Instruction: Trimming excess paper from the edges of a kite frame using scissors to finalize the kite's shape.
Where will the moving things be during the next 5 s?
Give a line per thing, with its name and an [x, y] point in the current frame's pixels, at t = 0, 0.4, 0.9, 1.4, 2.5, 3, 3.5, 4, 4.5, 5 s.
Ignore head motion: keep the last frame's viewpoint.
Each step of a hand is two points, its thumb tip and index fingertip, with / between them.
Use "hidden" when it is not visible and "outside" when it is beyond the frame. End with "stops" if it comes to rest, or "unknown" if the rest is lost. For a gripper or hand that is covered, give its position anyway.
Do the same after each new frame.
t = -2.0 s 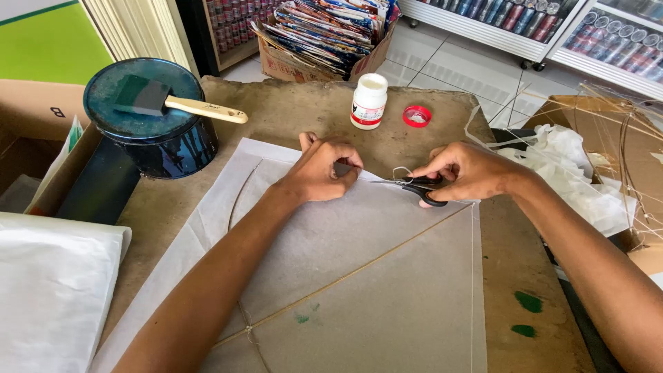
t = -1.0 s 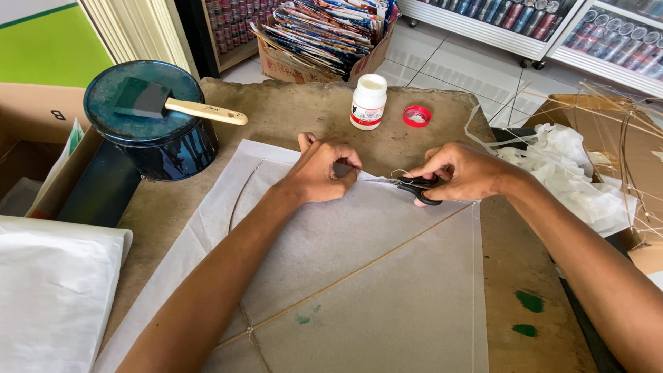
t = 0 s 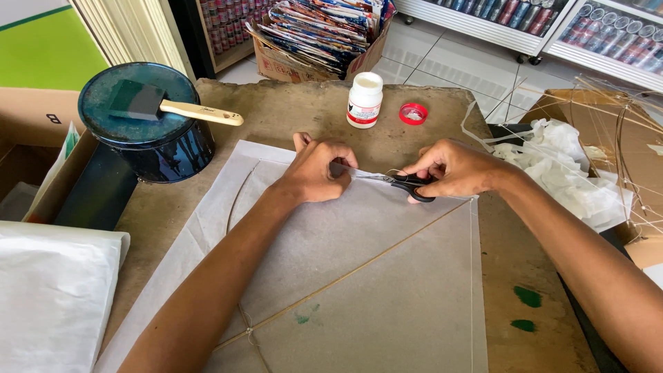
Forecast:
left hand: [345, 176]/[354, 170] [344, 175]/[354, 172] [351, 173]/[352, 173] [348, 174]/[351, 175] [343, 172]/[349, 169] [342, 184]/[342, 173] [348, 164]/[343, 159] [329, 137]/[334, 144] [316, 125]/[331, 130] [338, 170]/[346, 148]

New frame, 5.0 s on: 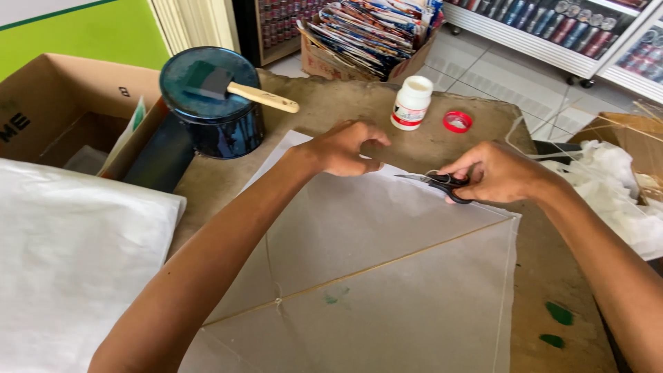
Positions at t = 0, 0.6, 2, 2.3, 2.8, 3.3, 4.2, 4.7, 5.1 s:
black-handled scissors: [441, 183] [451, 189] [441, 186] [433, 186] [430, 184] [425, 181] [416, 181] stops
left hand: [379, 166]/[389, 146] [394, 172]/[400, 171] [384, 170]/[390, 168] [377, 169]/[384, 169] [376, 167]/[381, 166] [373, 166]/[378, 165] [374, 166]/[379, 164] [367, 166]/[374, 167] [363, 159]/[373, 162]
right hand: [449, 198]/[435, 176] [459, 209]/[451, 177] [448, 206]/[439, 179] [438, 203]/[431, 175] [436, 201]/[429, 173] [430, 199]/[422, 173] [420, 202]/[416, 174] stops

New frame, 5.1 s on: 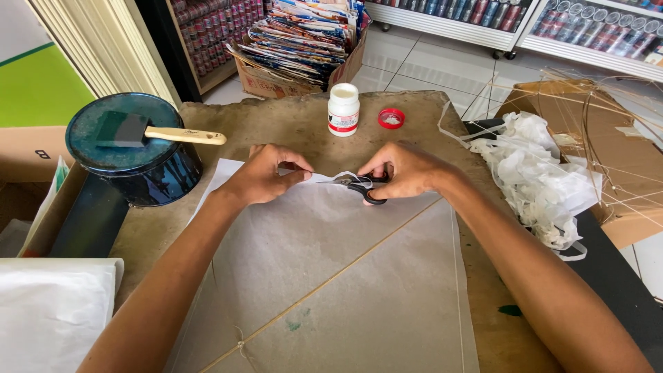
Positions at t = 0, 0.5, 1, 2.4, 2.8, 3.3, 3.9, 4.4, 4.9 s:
left hand: [305, 176]/[315, 176] [306, 175]/[315, 176] [304, 178]/[310, 177] [296, 178]/[303, 177] [297, 178]/[305, 178] [292, 176]/[299, 177] stops
right hand: [366, 206]/[359, 177] [365, 202]/[357, 177] [366, 200]/[356, 177] [361, 201]/[347, 177] [364, 198]/[348, 178] [367, 196]/[350, 176] [361, 197]/[345, 175] [359, 196]/[343, 175] [355, 197]/[340, 177]

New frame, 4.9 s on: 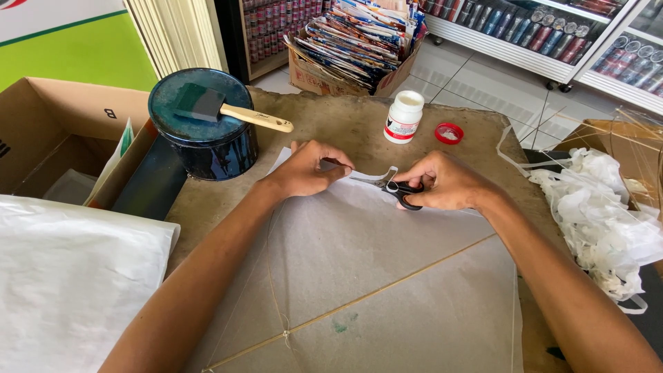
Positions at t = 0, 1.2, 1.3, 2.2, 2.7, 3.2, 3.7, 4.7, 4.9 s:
black-handled scissors: [397, 190] [390, 190] [389, 189] [381, 188] [379, 187] [379, 186] [387, 188] [406, 194] [409, 197]
white paper kite with bamboo frame: [356, 299] [357, 302] [357, 301] [356, 303] [357, 303] [358, 305] [356, 307] [366, 318] [365, 317]
left hand: [346, 170]/[353, 174] [339, 172]/[348, 172] [339, 171]/[348, 173] [340, 173]/[348, 174] [342, 172]/[348, 173] [345, 173]/[351, 173] [327, 175]/[339, 169] [341, 179]/[348, 175] [340, 179]/[347, 174]
right hand: [404, 207]/[390, 183] [396, 206]/[386, 182] [396, 206]/[385, 184] [385, 209]/[376, 183] [383, 208]/[374, 182] [383, 206]/[373, 181] [391, 211]/[380, 184] [414, 206]/[401, 189] [411, 215]/[400, 195]

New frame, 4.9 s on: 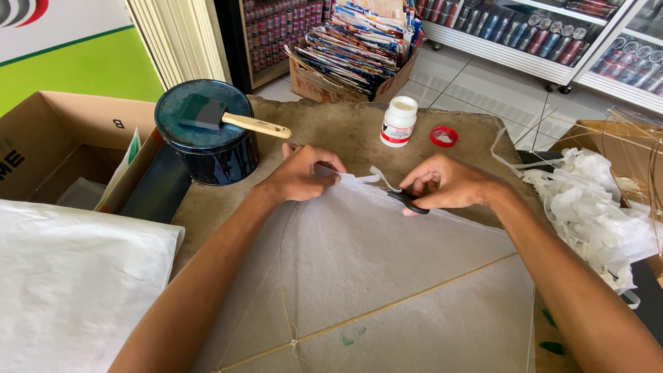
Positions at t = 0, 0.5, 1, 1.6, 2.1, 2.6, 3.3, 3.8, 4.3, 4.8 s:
black-handled scissors: [404, 198] [417, 185] [397, 193] [386, 197] [393, 194] [390, 194] [379, 191] [380, 192] [376, 192] [373, 191]
right hand: [406, 215]/[395, 196] [424, 206]/[414, 180] [396, 216]/[389, 192] [394, 222]/[388, 201] [398, 217]/[397, 200] [393, 217]/[393, 200] [382, 214]/[378, 197] [382, 214]/[378, 197] [380, 216]/[375, 198] [376, 213]/[372, 194]

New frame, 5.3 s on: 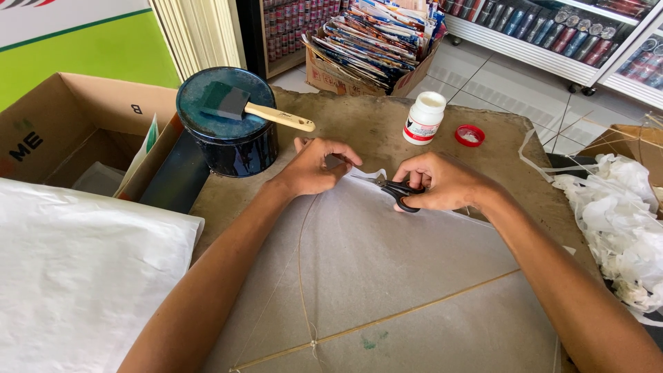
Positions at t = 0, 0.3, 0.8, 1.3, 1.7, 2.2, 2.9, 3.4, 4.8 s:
black-handled scissors: [396, 190] [394, 189] [391, 188] [389, 187] [388, 186] [380, 185] stops
right hand: [399, 211]/[394, 194] [399, 210]/[391, 194] [395, 210]/[388, 191] [394, 208]/[387, 191] [393, 204]/[387, 188] [385, 209]/[381, 190] [384, 210]/[380, 190] [382, 208]/[378, 190] [381, 202]/[376, 186]

